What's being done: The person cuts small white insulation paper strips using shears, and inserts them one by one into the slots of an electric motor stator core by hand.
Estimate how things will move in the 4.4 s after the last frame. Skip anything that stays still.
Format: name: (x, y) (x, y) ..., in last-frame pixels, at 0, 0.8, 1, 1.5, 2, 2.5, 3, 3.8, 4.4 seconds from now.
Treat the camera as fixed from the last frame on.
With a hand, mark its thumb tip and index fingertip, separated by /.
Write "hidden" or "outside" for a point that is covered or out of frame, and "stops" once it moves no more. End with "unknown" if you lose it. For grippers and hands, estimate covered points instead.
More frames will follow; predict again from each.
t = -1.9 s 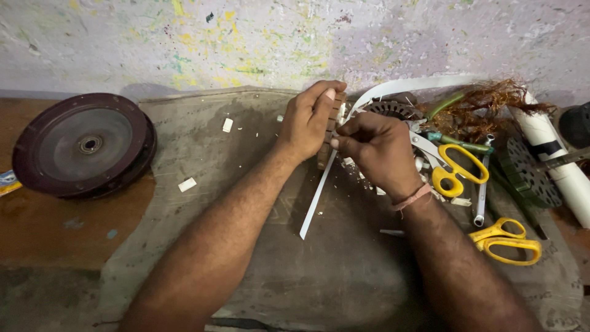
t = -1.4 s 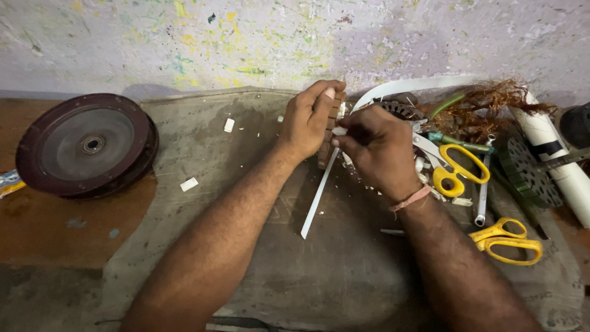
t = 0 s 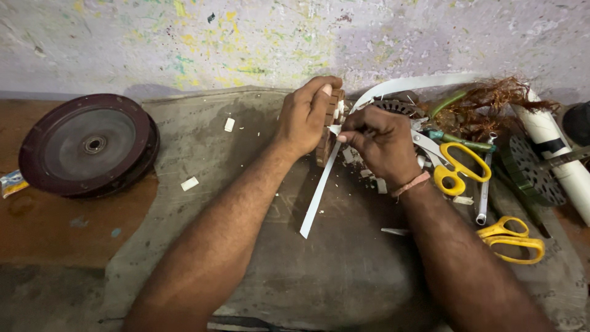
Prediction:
rusty slotted stator core: (330, 125) (332, 128) (333, 127) (334, 127) (349, 123) (351, 121) (345, 124) stops
small folded white paper insert: (335, 130) (335, 131) (335, 130) (337, 128) (341, 126) (345, 124) (349, 123) (346, 116) (348, 117)
left hand: (326, 86)/(337, 82) (331, 87)/(341, 85) (331, 88)/(341, 85) (333, 89)/(329, 59) (348, 116)/(340, 113) (344, 131)/(344, 120) (338, 126)/(335, 119) (338, 120)/(337, 115) (338, 120)/(335, 120)
right hand: (337, 137)/(346, 131) (338, 137)/(348, 133) (337, 138)/(348, 133) (339, 157)/(356, 90) (337, 157)/(360, 82) (338, 156)/(359, 81) (354, 131)/(361, 82) (350, 127)/(361, 83) (347, 128)/(358, 83)

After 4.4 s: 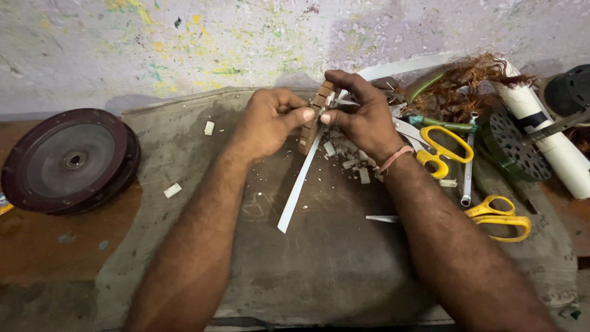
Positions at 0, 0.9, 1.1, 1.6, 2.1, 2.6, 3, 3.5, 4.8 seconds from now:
rusty slotted stator core: (315, 116) (312, 113) (311, 114) (309, 114) (312, 114) (309, 118) (301, 118) (287, 115) (291, 121)
small folded white paper insert: (319, 109) (308, 99) (308, 98) (305, 96) (297, 96) (288, 96) stops
left hand: (309, 113)/(308, 114) (298, 97)/(299, 99) (298, 96)/(298, 101) (295, 94)/(297, 96) (287, 92)/(289, 99) (288, 117)/(271, 127) (294, 141)/(277, 136) (300, 117)/(295, 120) (289, 101)/(279, 111)
right hand: (320, 120)/(326, 74) (308, 118)/(319, 103) (307, 119)/(318, 103) (310, 120)/(313, 102) (313, 118)/(307, 98) (311, 127)/(319, 94) (308, 123)/(312, 97) (313, 114)/(314, 93) (319, 117)/(320, 102)

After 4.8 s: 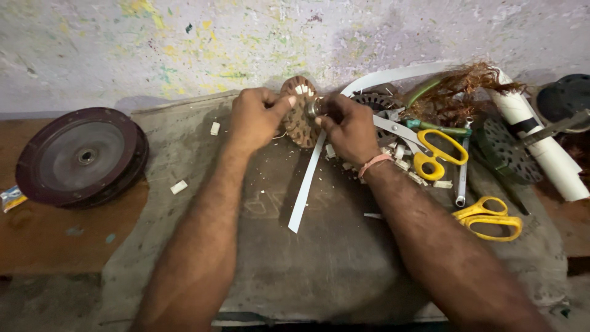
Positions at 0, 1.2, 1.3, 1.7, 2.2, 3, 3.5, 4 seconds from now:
rusty slotted stator core: (301, 112) (404, 242) stops
long white insulation paper strip: (347, 92) (347, 92) (347, 99) (358, 88) (363, 80) (371, 85) (378, 85) (381, 85)
large yellow-handled shears: (419, 142) (420, 113) (431, 108) (390, 169) (395, 176) stops
left hand: (290, 101)/(280, 111) (308, 201)/(284, 198) (307, 210)/(288, 204) (310, 110)/(316, 108) (353, 47)/(351, 39) (360, 79)/(358, 64) (364, 81)/(361, 69) (366, 83)/(364, 71)
right hand: (318, 117)/(320, 103) (433, 141)/(439, 123) (431, 144)/(447, 115) (395, 213)/(400, 162) (407, 219)/(393, 175) (402, 217)/(393, 174) stops

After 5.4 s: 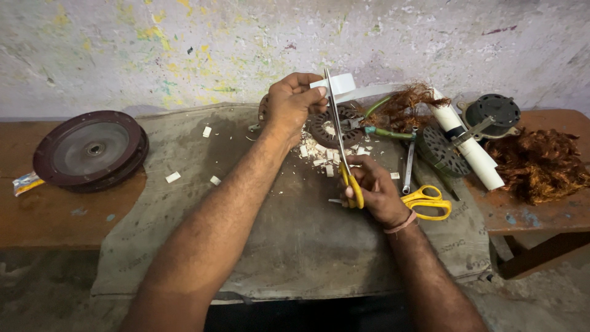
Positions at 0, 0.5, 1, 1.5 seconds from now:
long white insulation paper strip: (340, 98) (343, 97) (340, 97) (314, 103)
large yellow-handled shears: (344, 160) (342, 160) (342, 161) (372, 148)
left hand: (322, 90)/(321, 81) (318, 90)/(317, 87) (310, 81)/(308, 78) (311, 174)/(320, 166)
right hand: (344, 190)/(342, 162) (347, 193)/(342, 163) (351, 195)/(343, 165) (376, 170)/(368, 151)

